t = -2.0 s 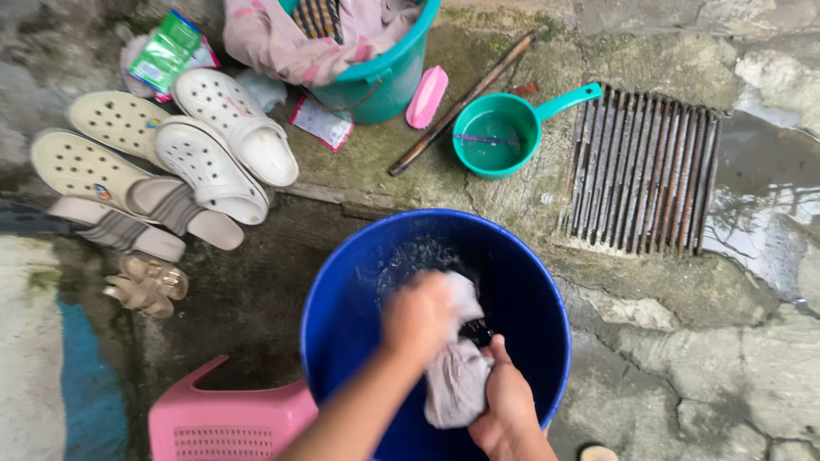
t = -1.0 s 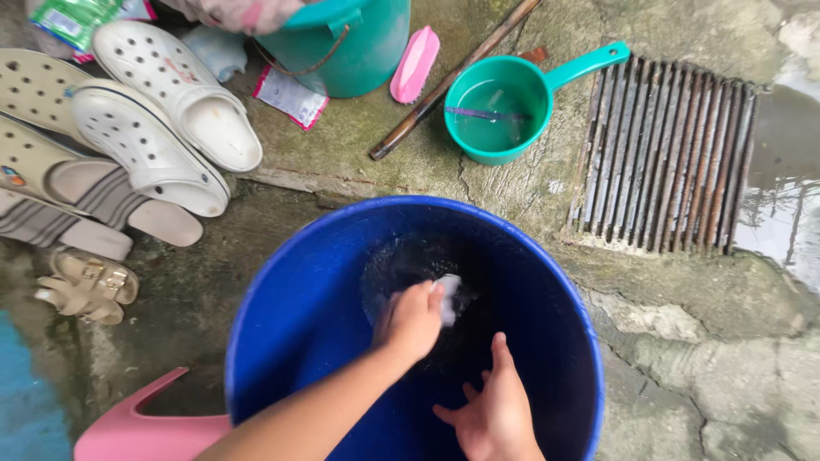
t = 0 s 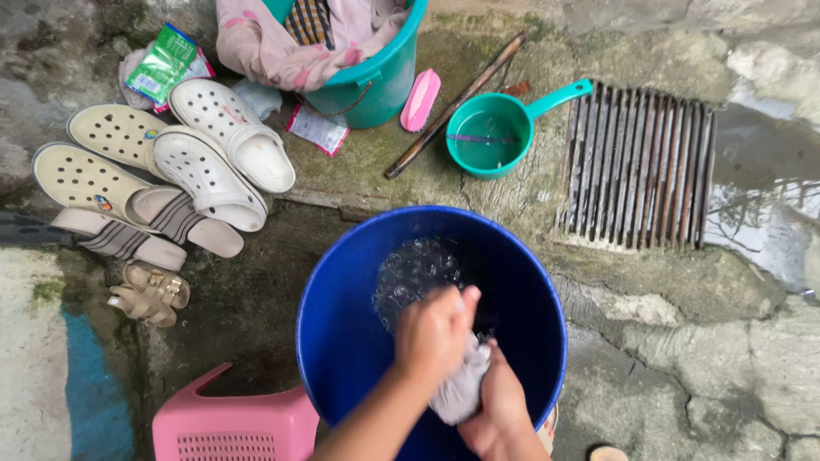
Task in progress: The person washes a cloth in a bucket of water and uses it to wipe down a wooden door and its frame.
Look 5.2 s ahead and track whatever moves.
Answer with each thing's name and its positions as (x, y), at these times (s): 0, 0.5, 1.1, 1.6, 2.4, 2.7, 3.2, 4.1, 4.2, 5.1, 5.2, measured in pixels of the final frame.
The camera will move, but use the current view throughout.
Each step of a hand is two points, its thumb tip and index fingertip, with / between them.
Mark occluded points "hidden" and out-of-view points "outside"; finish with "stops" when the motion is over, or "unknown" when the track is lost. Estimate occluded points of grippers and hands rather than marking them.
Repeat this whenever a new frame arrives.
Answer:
pale grey cloth with green and yellow dashes: (461, 382) (435, 244) (416, 264) (412, 299) (369, 418) (446, 397) outside (463, 453) outside hidden hidden
left hand: (474, 294)/(456, 315) (461, 265)/(456, 255) (450, 291)/(447, 288) (369, 276)/(374, 274) (291, 328)/(329, 307) outside (392, 345)/(427, 280) (531, 320)/(550, 260) (476, 248)/(484, 195) unknown
right hand: (490, 336)/(458, 336) (527, 291)/(533, 292) (459, 339)/(499, 315) (465, 333)/(466, 332) (506, 374)/(412, 385) (483, 305)/(422, 324) outside outside outside unknown

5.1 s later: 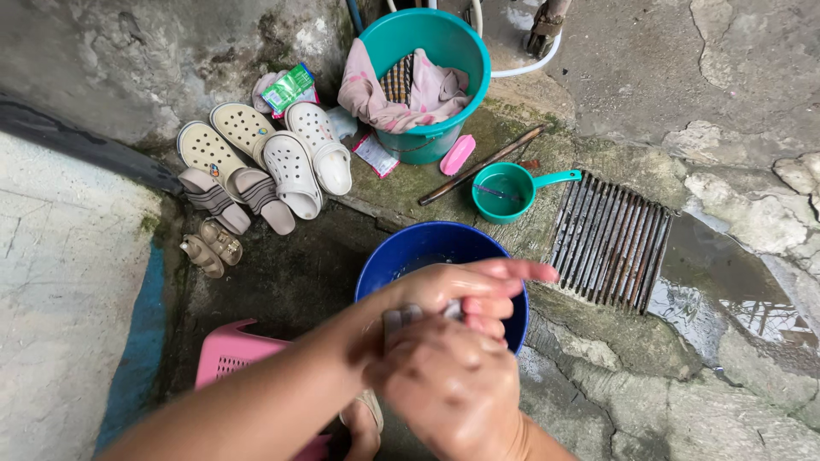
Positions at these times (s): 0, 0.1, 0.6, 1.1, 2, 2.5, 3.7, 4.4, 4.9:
pale grey cloth with green and yellow dashes: (425, 316) (431, 335) (418, 339) (408, 343) hidden hidden hidden hidden hidden
left hand: (509, 275)/(544, 269) (535, 314)/(571, 311) (503, 315)/(522, 310) (413, 255)/(430, 260) unknown
right hand: (398, 390)/(378, 368) (401, 404)/(359, 388) (416, 373)/(393, 356) (420, 380)/(374, 382) unknown

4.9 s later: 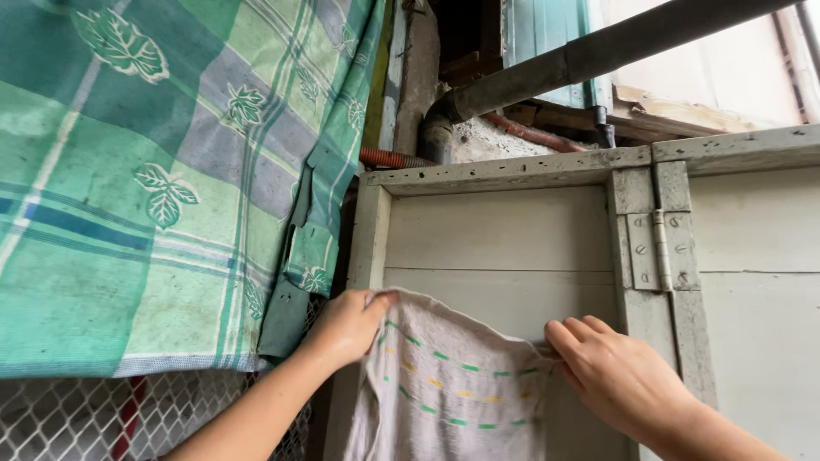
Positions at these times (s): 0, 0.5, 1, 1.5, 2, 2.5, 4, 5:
pale grey cloth with green and yellow dashes: (455, 384) (463, 254) (564, 244) (439, 249) (388, 281) (459, 298) (466, 359) (524, 281)
left hand: (395, 298)/(394, 313) (438, 169)/(428, 156) (623, 200)/(608, 164) (486, 205)/(474, 178) (416, 229)/(401, 187) (507, 266)/(491, 238) (513, 354)/(502, 309) (560, 265)/(549, 225)
right hand: (558, 360)/(559, 342) (562, 297)/(588, 207) (588, 293)/(634, 200) (587, 299)/(640, 205) (587, 303)/(636, 217) (588, 304)/(636, 217) (538, 319)/(523, 263) (552, 333)/(537, 264)

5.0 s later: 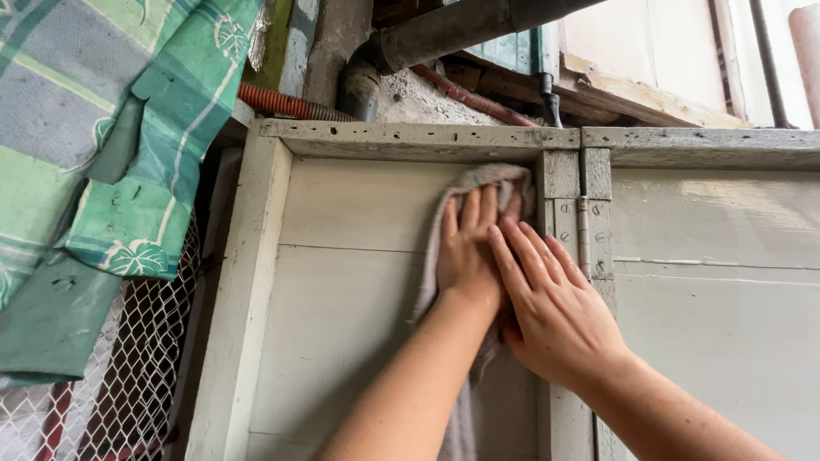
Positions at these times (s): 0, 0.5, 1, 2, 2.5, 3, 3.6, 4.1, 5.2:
pale grey cloth with green and yellow dashes: (474, 250) (382, 276) (466, 252) (388, 333) (335, 303) (289, 363) outside (305, 403) (266, 172)
left hand: (518, 231)/(509, 180) (429, 239)/(417, 195) (514, 235)/(501, 188) (437, 303)/(416, 258) (372, 247)/(334, 198) (366, 301)/(306, 266) outside/(302, 423) (299, 319)/(314, 288) (300, 175)/(280, 120)
right hand: (508, 316)/(499, 226) (508, 328)/(498, 242) (516, 314)/(507, 250) (500, 329)/(479, 255) (432, 337)/(422, 251) (445, 331)/(440, 254) (432, 364)/(451, 283) (301, 458)/(328, 376) (357, 328)/(351, 246)

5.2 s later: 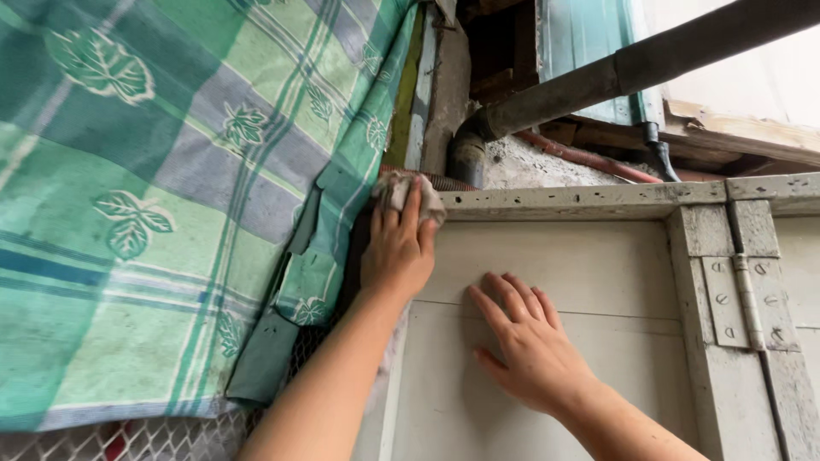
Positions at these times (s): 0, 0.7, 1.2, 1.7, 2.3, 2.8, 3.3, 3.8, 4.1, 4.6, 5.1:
pale grey cloth with green and yellow dashes: (405, 224) (396, 314) (449, 293) (496, 321) (569, 353) (545, 322) (498, 365) (525, 385) outside (554, 392) (494, 349)
left hand: (430, 225)/(414, 184) (428, 311)/(424, 283) (492, 264)/(469, 228) (550, 297)/(539, 253) (635, 344)/(631, 296) (607, 309)/(593, 264) (545, 356)/(537, 311) (582, 366)/(559, 316) outside (617, 388)/(608, 335) (547, 341)/(539, 295)
right hand: (481, 350)/(473, 281) (495, 341)/(488, 271) (631, 340)/(619, 264) (660, 342)/(641, 282) (653, 354)/(741, 268) (665, 349)/(753, 269) (669, 359)/(759, 276) (672, 364)/(765, 276) (679, 370)/(771, 281) (676, 375)/(766, 288) (672, 373)/(757, 287)

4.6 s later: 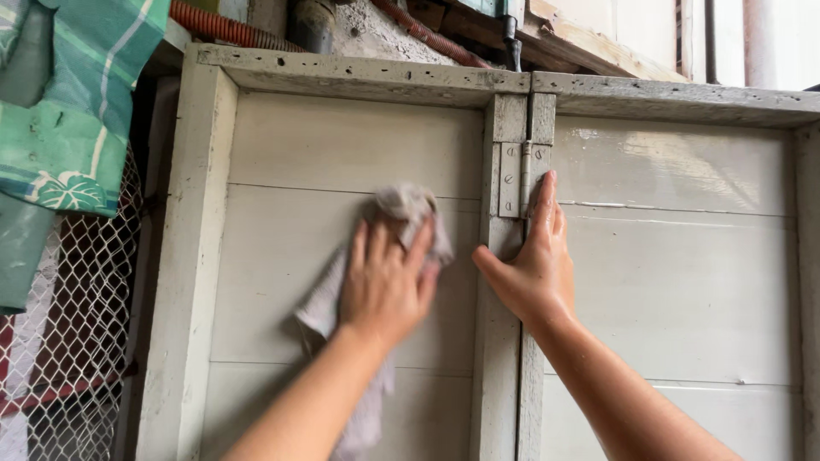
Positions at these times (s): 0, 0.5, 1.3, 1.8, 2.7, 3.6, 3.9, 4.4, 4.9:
pale grey cloth with green and yellow dashes: (374, 275) (319, 237) (324, 189) (414, 148) (229, 175) (205, 199) (214, 174) (409, 92) (299, 148)
left hand: (433, 268)/(431, 218) (377, 228)/(371, 179) (381, 164)/(366, 114) (445, 115)/(469, 70) (235, 162)/(235, 122) (221, 187)/(215, 113) (239, 109)/(211, 37) (427, 89)/(463, 34) (311, 101)/(357, 55)
right hand: (482, 253)/(562, 172) (480, 252)/(556, 171) (473, 250)/(552, 169) (458, 214)/(532, 124) (371, 103)/(384, 38) (380, 118)/(395, 36) (438, 135)/(462, 43) (469, 157)/(516, 61) (471, 160)/(519, 63)

